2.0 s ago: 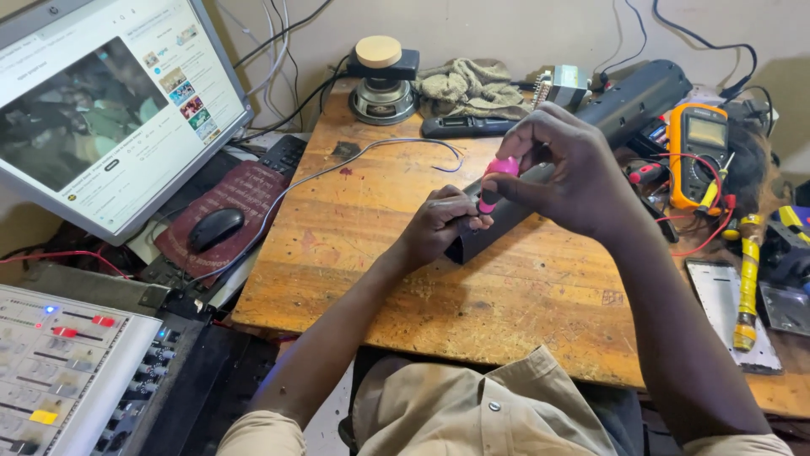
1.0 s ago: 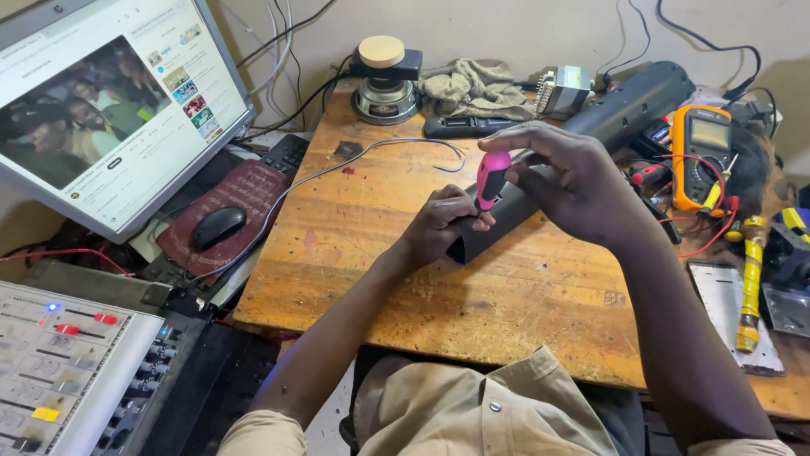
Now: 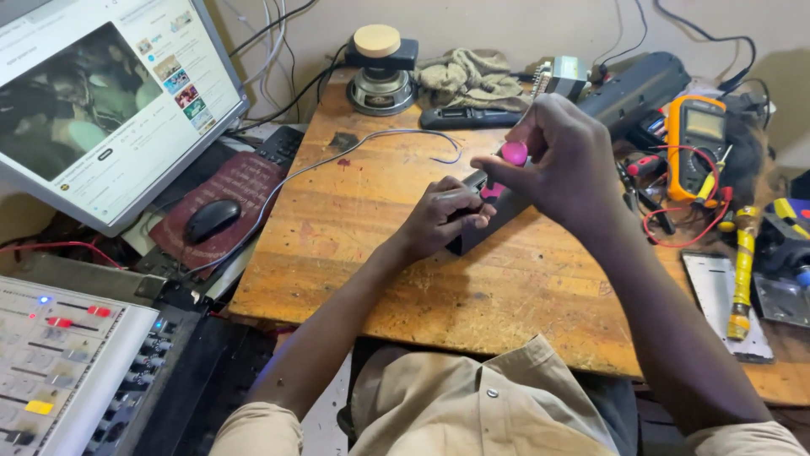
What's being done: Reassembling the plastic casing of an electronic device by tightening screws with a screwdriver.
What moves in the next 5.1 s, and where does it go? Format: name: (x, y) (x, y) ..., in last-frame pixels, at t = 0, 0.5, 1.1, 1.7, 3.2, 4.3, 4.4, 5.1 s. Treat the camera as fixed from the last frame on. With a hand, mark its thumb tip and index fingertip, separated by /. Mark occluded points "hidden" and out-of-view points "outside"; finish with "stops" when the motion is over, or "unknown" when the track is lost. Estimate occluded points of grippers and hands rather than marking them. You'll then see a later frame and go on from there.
right hand: (483, 161)/(519, 136) (484, 163)/(509, 140) (478, 166)/(525, 144) (482, 167)/(504, 141) (498, 166)/(499, 144) (489, 167)/(515, 147) (483, 158)/(519, 150) (479, 161)/(531, 156)

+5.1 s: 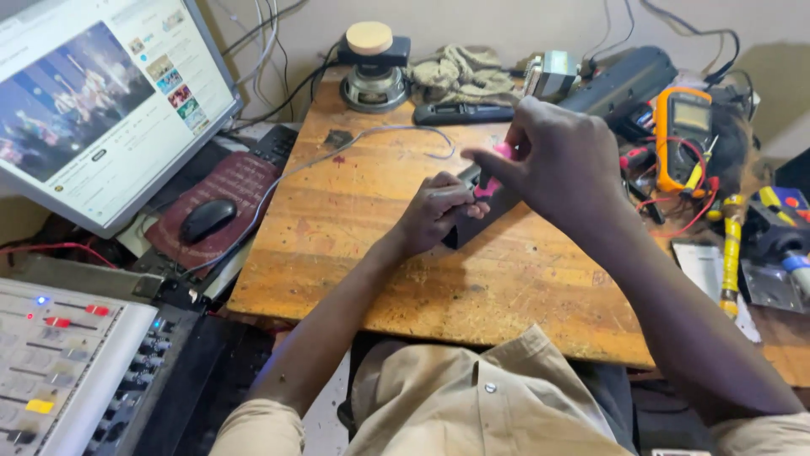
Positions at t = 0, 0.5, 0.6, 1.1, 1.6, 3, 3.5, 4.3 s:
pink and black screwdriver: (490, 177) (487, 179) (482, 172) (479, 173) (487, 178) (444, 149) stops
long black plastic soundbar casing: (570, 128) (568, 131) (567, 127) (567, 130) (565, 138) (558, 142) (558, 142) (551, 143)
left hand: (474, 208)/(483, 209) (474, 208)/(481, 210) (473, 206)/(479, 211) (470, 204)/(483, 206) (472, 203)/(483, 212) (451, 182)/(438, 178) (447, 181)/(450, 180) (450, 183)/(445, 174)
right hand: (469, 156)/(519, 151) (473, 178)/(492, 140) (483, 183)/(470, 146) (487, 180)/(467, 153) (480, 166)/(500, 144) (423, 146)/(431, 113) (441, 123)/(435, 112) (429, 119)/(462, 106)

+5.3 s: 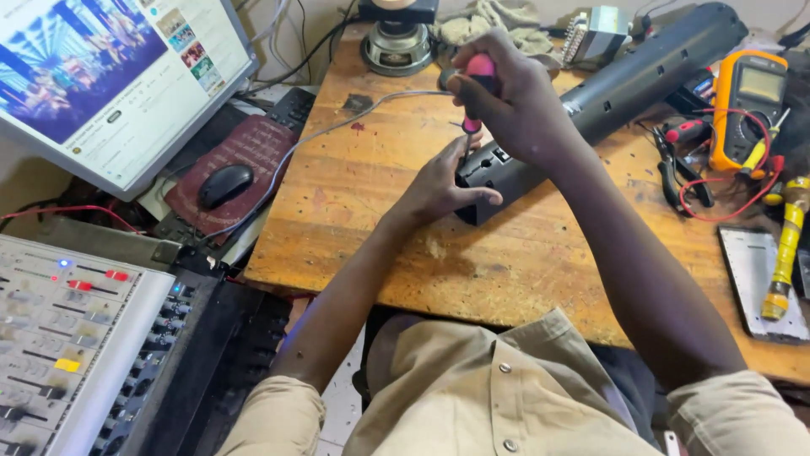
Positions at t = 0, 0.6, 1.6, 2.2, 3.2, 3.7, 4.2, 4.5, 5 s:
pink and black screwdriver: (475, 108) (477, 106) (494, 114) (568, 125) (551, 122) (487, 117) (446, 82) (441, 90) (450, 87)
long black plastic soundbar casing: (597, 105) (601, 108) (610, 105) (607, 91) (617, 81) (604, 92) (594, 97) stops
left hand: (501, 196)/(483, 133) (463, 144)/(479, 135) (499, 208)/(472, 149) (495, 207)/(478, 138) (481, 193)/(465, 118) (475, 188)/(455, 129) (472, 182)/(453, 142) (470, 181)/(455, 141) (453, 131)/(446, 134)
right hand: (448, 79)/(459, 68) (455, 76)/(471, 66) (476, 88)/(490, 82) (586, 88)/(602, 93) (559, 99)/(572, 99) (474, 117)/(484, 86) (441, 94)/(427, 53) (429, 85)/(435, 59) (451, 96)/(445, 59)

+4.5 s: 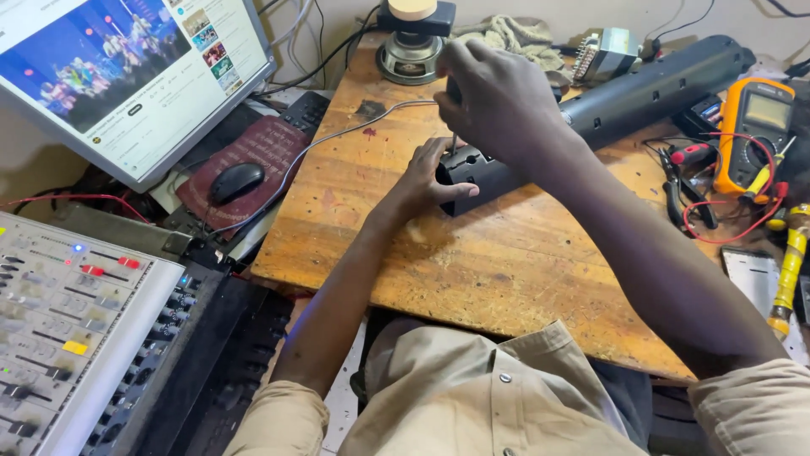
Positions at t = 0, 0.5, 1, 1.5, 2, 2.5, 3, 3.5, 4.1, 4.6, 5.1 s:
left hand: (476, 189)/(464, 150) (462, 140)/(454, 142) (453, 138)/(459, 129) (467, 122)/(463, 114) (463, 133)/(450, 133) (454, 129)/(462, 130) (462, 131)/(455, 135) (457, 135)/(465, 144) (454, 131)/(462, 136) (459, 127)/(456, 135) (455, 131)/(458, 142)
right hand: (442, 94)/(449, 70) (462, 105)/(458, 70) (459, 70)/(453, 60) (442, 71)/(452, 54) (431, 62)/(484, 63) (440, 59)/(462, 60) (450, 62)/(439, 53) (455, 65)/(431, 58) (447, 59)/(443, 56) (450, 73)/(436, 54) (440, 81)/(433, 58)

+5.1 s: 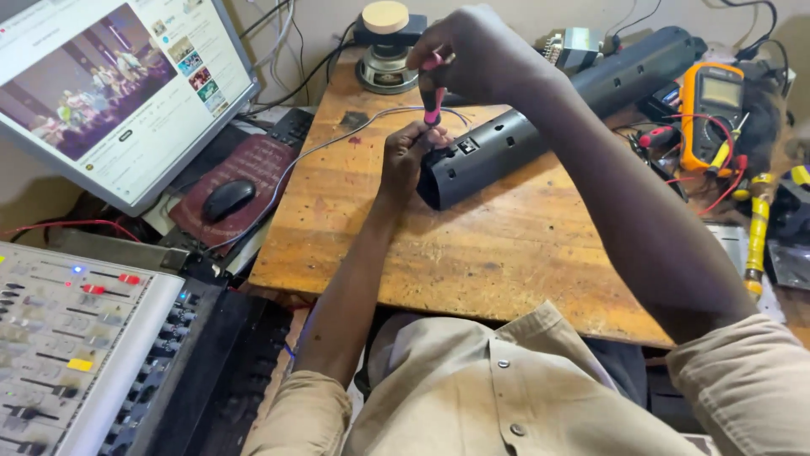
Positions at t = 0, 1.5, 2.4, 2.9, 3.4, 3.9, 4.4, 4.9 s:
right hand: (419, 86)/(411, 66) (424, 72)/(410, 60) (407, 72)/(419, 64) (402, 74)/(406, 65) (400, 83)/(425, 72) (397, 80)/(420, 67) (405, 68)/(438, 66) (410, 90)/(443, 58)

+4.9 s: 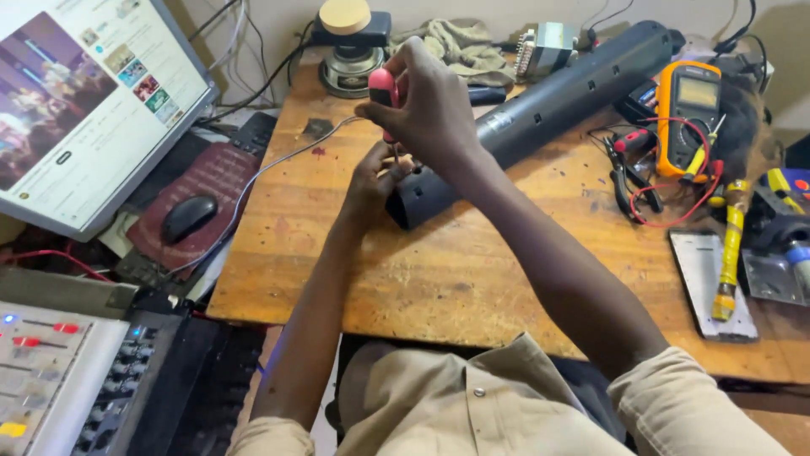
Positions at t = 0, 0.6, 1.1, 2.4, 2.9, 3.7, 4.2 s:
pink and black screwdriver: (386, 117) (675, 14) (653, 89) (640, 167) (639, 166) (644, 165) (649, 124)
long black plastic soundbar casing: (534, 118) (502, 110) (471, 139) (438, 151) (438, 152) (440, 149) (424, 125)
left hand: (411, 164)/(411, 156) (388, 199)/(374, 144) (314, 200)/(326, 159) (250, 201)/(234, 181) (252, 202)/(237, 180) (252, 199)/(240, 174) (227, 117)/(229, 129)
right hand: (359, 116)/(392, 83) outside (622, 62)/(633, 67) (603, 141)/(623, 129) (605, 144)/(624, 133) (612, 137)/(624, 125) (611, 101)/(621, 91)

